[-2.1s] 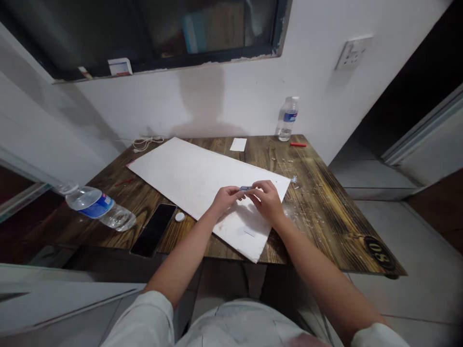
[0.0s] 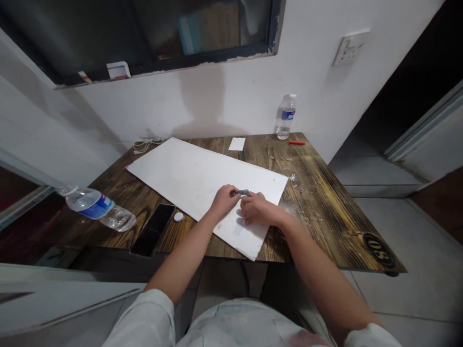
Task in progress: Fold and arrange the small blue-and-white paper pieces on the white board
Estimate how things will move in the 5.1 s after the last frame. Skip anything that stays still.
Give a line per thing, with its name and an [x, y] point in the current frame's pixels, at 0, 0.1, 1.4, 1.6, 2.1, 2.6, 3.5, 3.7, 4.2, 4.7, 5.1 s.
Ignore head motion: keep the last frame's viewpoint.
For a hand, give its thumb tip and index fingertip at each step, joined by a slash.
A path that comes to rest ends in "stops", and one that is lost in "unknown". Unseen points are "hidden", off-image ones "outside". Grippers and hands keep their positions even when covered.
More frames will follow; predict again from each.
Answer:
stack of blue-and-white paper pieces: [242, 192] [242, 191] [244, 192] [243, 192] [241, 187] [236, 184] [238, 185] [239, 184] [240, 186] [240, 187] [242, 190]
left hand: [239, 195]/[239, 196] [239, 194]/[238, 195] [245, 196]/[243, 196] [244, 195]/[243, 196] [238, 189]/[237, 191] [233, 186]/[233, 188] [235, 186]/[235, 189] [236, 186]/[236, 188] [237, 187]/[237, 188] [238, 188]/[237, 190] [242, 192]/[241, 193]
right hand: [246, 221]/[245, 221] [244, 217]/[244, 218] [248, 191]/[247, 193] [247, 192]/[247, 193] [241, 196]/[243, 195] [231, 230]/[229, 219] [235, 205]/[236, 205] [238, 199]/[238, 196] [255, 188]/[253, 182] [248, 190]/[244, 192] [244, 188]/[246, 190]

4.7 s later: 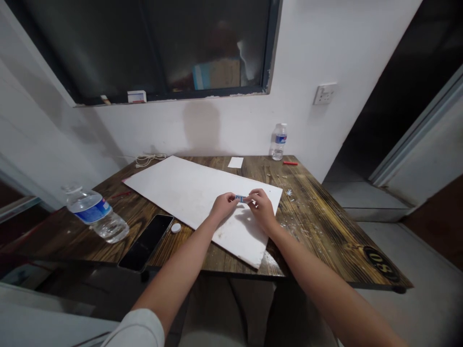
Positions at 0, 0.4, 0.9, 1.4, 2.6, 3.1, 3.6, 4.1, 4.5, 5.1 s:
left hand: [239, 200]/[238, 202] [243, 203]/[242, 205] [243, 208]/[243, 207] [241, 209]/[243, 204] [243, 209]/[245, 206] [243, 204]/[243, 205] [242, 201]/[241, 203] [246, 199]/[247, 197] [245, 198]/[249, 197] [247, 199]/[246, 204]

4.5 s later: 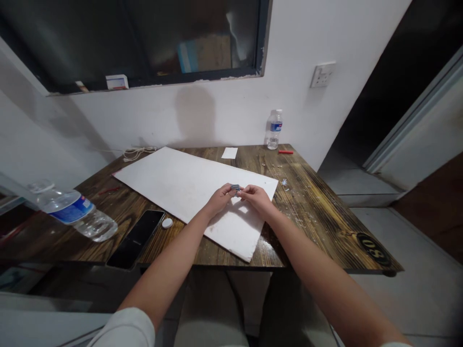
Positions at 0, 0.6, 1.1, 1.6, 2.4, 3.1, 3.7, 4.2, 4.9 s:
left hand: [238, 190]/[242, 189] [239, 191]/[239, 196] [239, 192]/[238, 195] [234, 188]/[233, 192] [240, 194]/[233, 199] [240, 194]/[239, 197] [240, 195]/[237, 198] stops

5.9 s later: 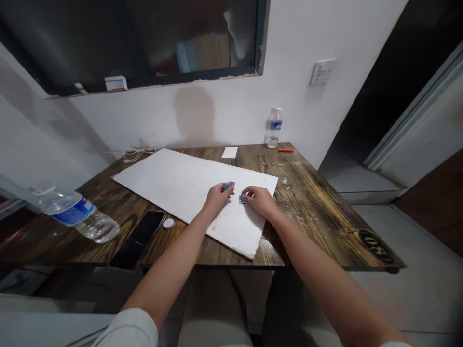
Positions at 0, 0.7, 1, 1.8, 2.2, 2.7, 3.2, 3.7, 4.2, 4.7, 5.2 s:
left hand: [235, 187]/[233, 190] [235, 188]/[233, 191] [235, 188]/[233, 191] [237, 190]/[234, 194] [240, 195]/[235, 198] [239, 191]/[238, 194] [236, 190]/[235, 191] [239, 193]/[233, 196] [239, 191]/[236, 195] [240, 193]/[237, 195] [234, 185]/[232, 190]
right hand: [244, 197]/[242, 194] [243, 198]/[241, 195] [243, 198]/[242, 196] [247, 193]/[243, 191] [241, 191]/[240, 194] [247, 186]/[245, 187] [246, 193]/[242, 192] [240, 189]/[239, 191] [240, 187]/[242, 192] [241, 187]/[243, 191] [247, 185]/[246, 189]

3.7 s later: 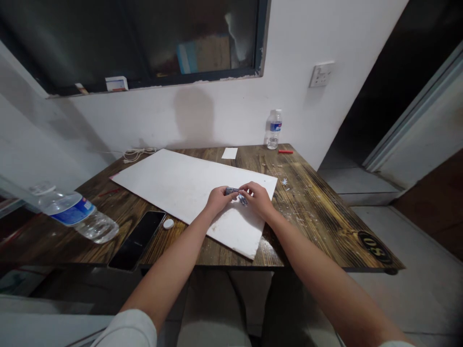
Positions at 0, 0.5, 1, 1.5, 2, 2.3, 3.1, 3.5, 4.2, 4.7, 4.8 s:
small blue-and-white paper piece: hidden hidden [240, 189] [244, 188] [244, 198] [244, 200] [244, 200] [244, 200] hidden hidden hidden
right hand: [240, 190]/[239, 192] [240, 188]/[242, 193] [241, 188]/[243, 192] [247, 186]/[246, 190] [245, 195]/[246, 198] [244, 194]/[245, 191] [242, 190]/[243, 193] [243, 187]/[245, 190] [247, 191]/[243, 193] [238, 201]/[237, 194] [238, 203]/[236, 200]

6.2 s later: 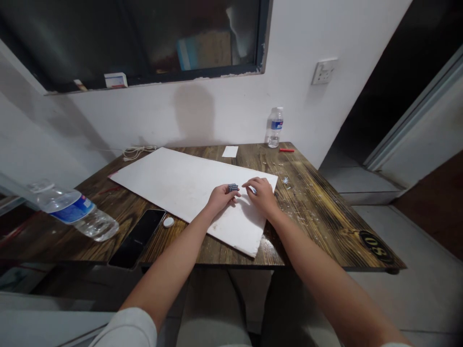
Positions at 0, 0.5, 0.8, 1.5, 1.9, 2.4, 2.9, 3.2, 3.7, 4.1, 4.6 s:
stack of blue-and-white paper pieces: [233, 187] [236, 189] [235, 189] [231, 189] [234, 188] [224, 183] [225, 183] [231, 187] [235, 191] [236, 190] [230, 184]
left hand: [240, 192]/[238, 190] [243, 194]/[242, 194] [242, 192]/[240, 193] [240, 192]/[234, 196] [239, 190]/[236, 194] [232, 183]/[230, 185] [235, 185]/[231, 187] [240, 191]/[235, 191] [240, 196]/[240, 197] [239, 191]/[240, 195] [235, 186]/[232, 189]

